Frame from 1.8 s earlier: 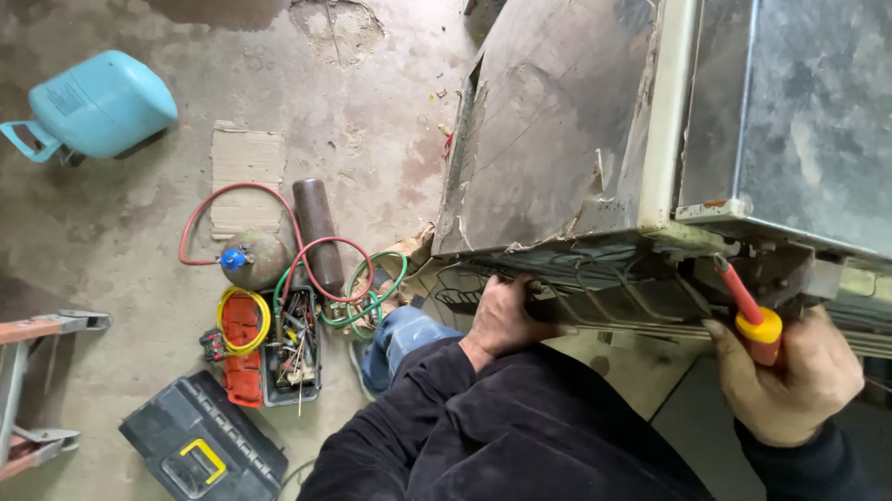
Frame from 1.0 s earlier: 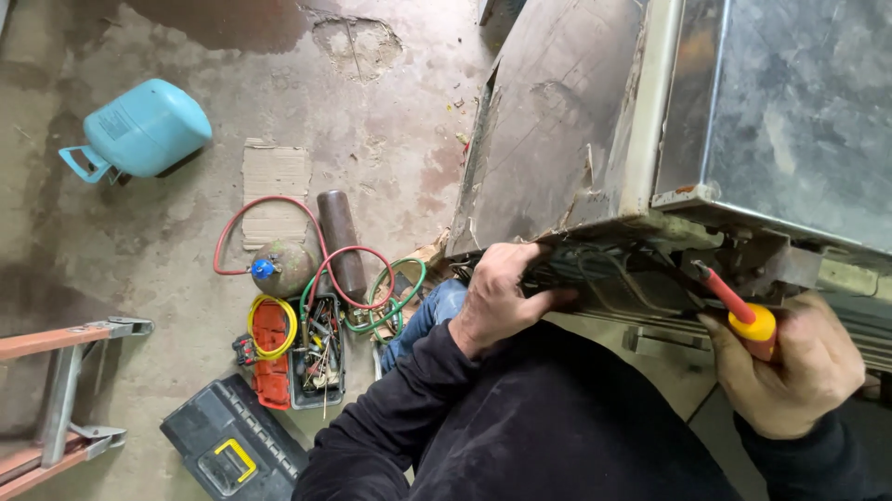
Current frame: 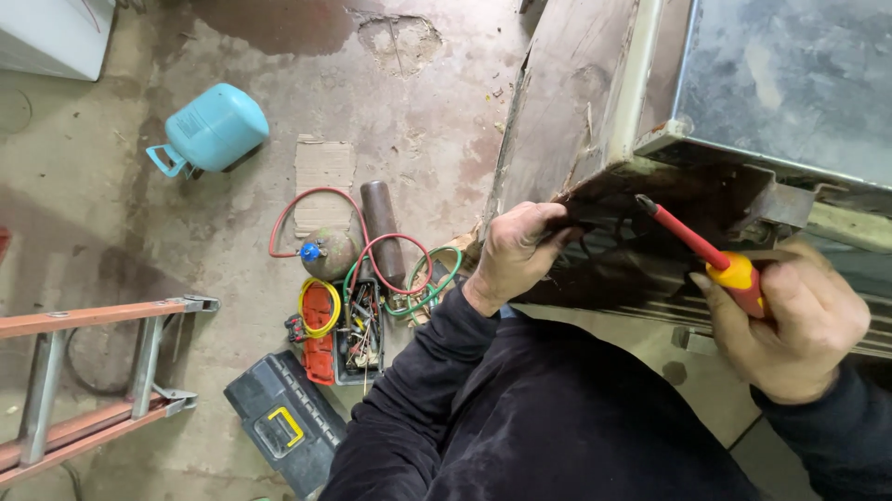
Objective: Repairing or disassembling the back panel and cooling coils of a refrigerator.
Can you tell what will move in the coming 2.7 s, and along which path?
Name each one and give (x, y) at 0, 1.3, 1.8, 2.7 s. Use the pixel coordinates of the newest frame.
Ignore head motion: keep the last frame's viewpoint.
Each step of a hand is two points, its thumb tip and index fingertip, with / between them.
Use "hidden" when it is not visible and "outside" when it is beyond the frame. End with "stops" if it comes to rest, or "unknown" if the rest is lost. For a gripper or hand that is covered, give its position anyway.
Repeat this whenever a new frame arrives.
red and yellow screwdriver: (725, 266) (696, 249) (684, 334) outside
black condenser coil grille: (669, 289) (725, 293) (724, 281) (839, 334)
left hand: (570, 232)/(564, 212) (576, 210)/(571, 201) (578, 218)/(570, 209) (551, 256)/(559, 242)
right hand: (707, 272)/(755, 289) (733, 268)/(750, 260) (695, 374)/(704, 349) outside

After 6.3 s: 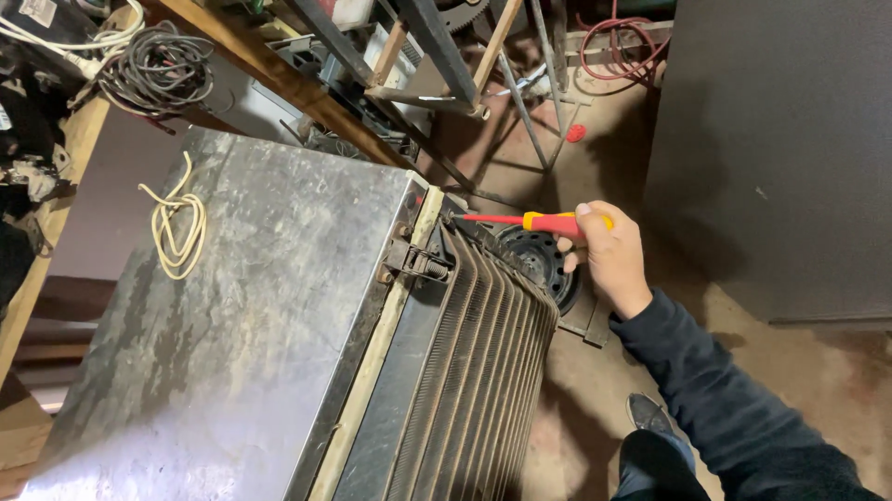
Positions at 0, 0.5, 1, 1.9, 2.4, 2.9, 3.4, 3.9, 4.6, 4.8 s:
red and yellow screwdriver: (532, 221) (521, 237) (525, 246) outside outside outside outside outside outside outside
black condenser coil grille: hidden hidden (478, 394) (443, 462) outside outside outside outside outside outside
right hand: (582, 209)/(567, 224) (554, 244)/(560, 259) (546, 279)/(556, 260) (514, 346)/(522, 332) outside outside outside outside outside outside

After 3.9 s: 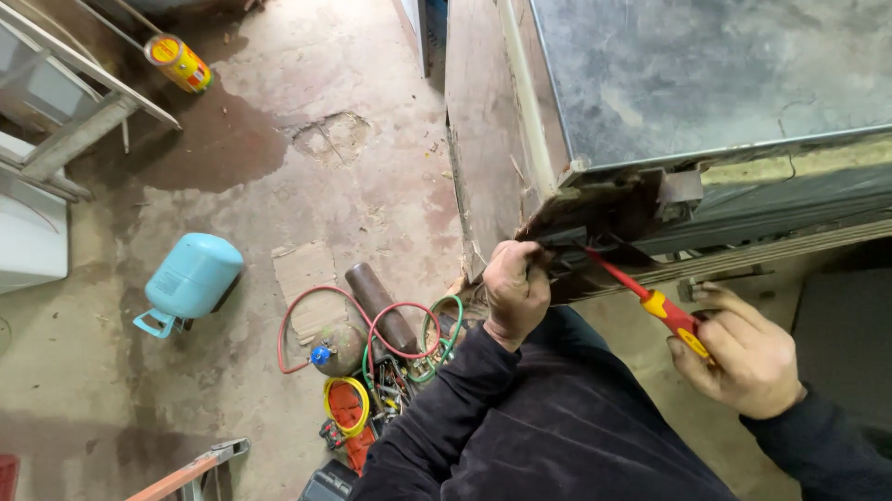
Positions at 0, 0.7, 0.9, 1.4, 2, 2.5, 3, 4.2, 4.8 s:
red and yellow screwdriver: (652, 302) (618, 353) (616, 363) (607, 382) (610, 380) (607, 375) (601, 368) (607, 403) (616, 419)
black condenser coil grille: (718, 260) (705, 294) (711, 302) (729, 310) (781, 302) (774, 310) (753, 289) (739, 305) (747, 303)
left hand: (539, 252)/(537, 245) (550, 272)/(547, 267) (550, 278)/(550, 276) (556, 295)/(555, 287) (550, 289)/(556, 283) (553, 287)/(558, 281) (543, 274)/(547, 267) (558, 295)/(587, 298) (565, 307)/(590, 306)
right hand: (672, 331)/(698, 330) (631, 391)/(643, 395) (627, 402)/(641, 406) (618, 419)/(630, 425) (624, 427)/(632, 420) (624, 418)/(620, 412) (602, 405)/(612, 406) (639, 429)/(605, 427) (636, 457)/(617, 436)

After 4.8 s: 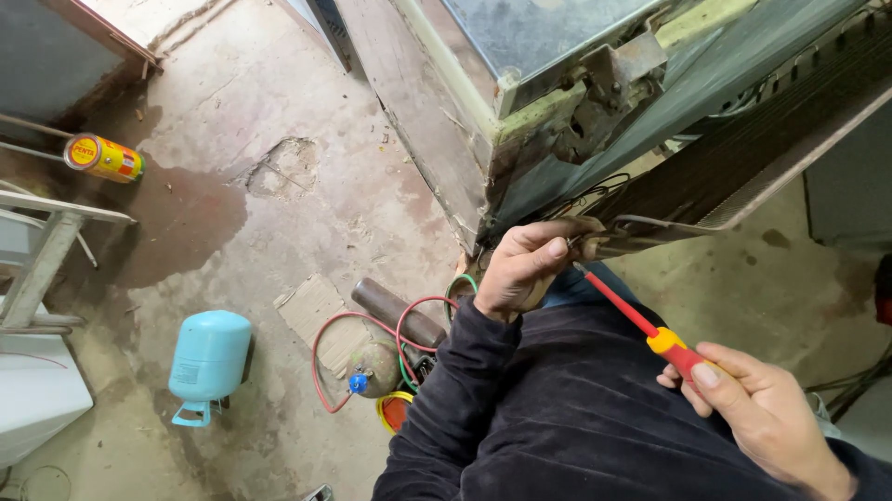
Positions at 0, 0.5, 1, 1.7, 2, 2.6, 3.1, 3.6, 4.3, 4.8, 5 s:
red and yellow screwdriver: (662, 340) (636, 301) (629, 289) (620, 257) (618, 231) (615, 225) (611, 221) (620, 211) (594, 239) (584, 246) (579, 262)
black condenser coil grille: (760, 160) (747, 147) (736, 141) (704, 132) (684, 120) (673, 112) (681, 111) (690, 110) (712, 116) (701, 123) (708, 120)
left hand: (562, 246)/(589, 233) (545, 225)/(568, 204) (536, 215)/(550, 200) (525, 198)/(541, 187) (531, 194)/(528, 162) (531, 186)/(524, 159) (552, 211)/(579, 218) (560, 182)/(588, 180) (546, 172)/(566, 187) (532, 179)/(557, 194) (539, 184)/(562, 197)
right hand: (698, 371)/(670, 356) (669, 330)/(643, 335) (662, 313)/(636, 328) (654, 270)/(629, 292) (650, 239)/(638, 271) (643, 240)/(635, 259) (632, 244)/(644, 237) (662, 211)/(631, 230) (626, 268)/(619, 279) (608, 262)/(592, 272) (600, 273)/(584, 280)

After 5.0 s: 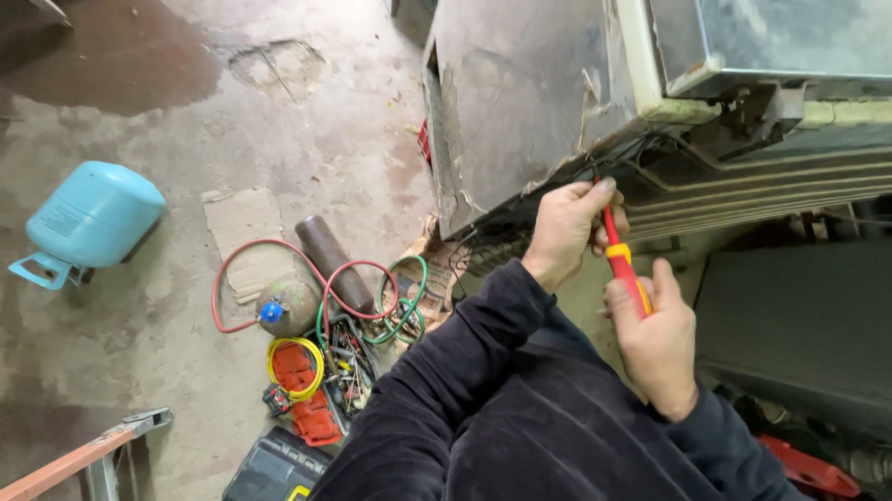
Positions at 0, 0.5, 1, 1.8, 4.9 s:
red and yellow screwdriver: (617, 252) (609, 251) (498, 432) outside hidden
black condenser coil grille: (753, 188) (743, 195) (791, 287) (791, 287) outside
left hand: (608, 177)/(619, 197) (597, 168)/(603, 192) (593, 226)/(599, 234) unknown
right hand: (634, 266)/(612, 270) (623, 268)/(606, 272) (546, 350)/(543, 313) outside outside

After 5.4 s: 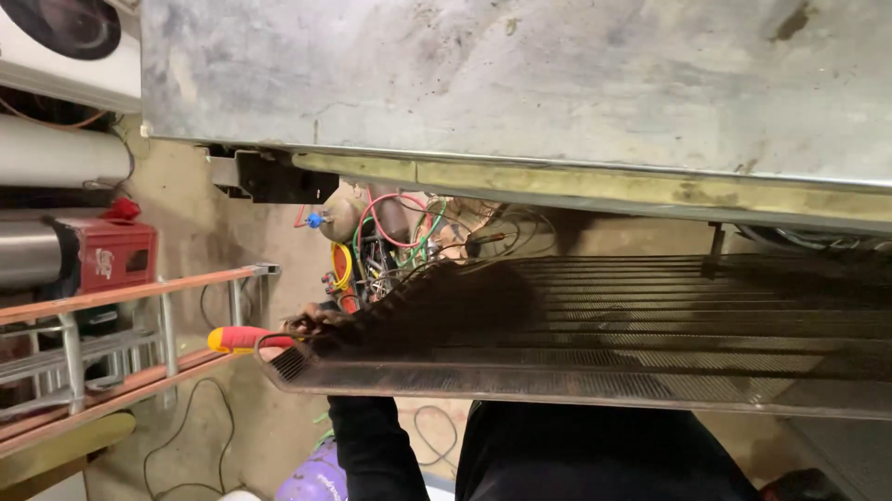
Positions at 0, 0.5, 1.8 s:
red and yellow screwdriver: (268, 340) (259, 306) (276, 324)
black condenser coil grille: (585, 331) (566, 326) (532, 356)
left hand: (268, 354)/(299, 338) (278, 308)/(305, 306) (281, 337)/(318, 304)

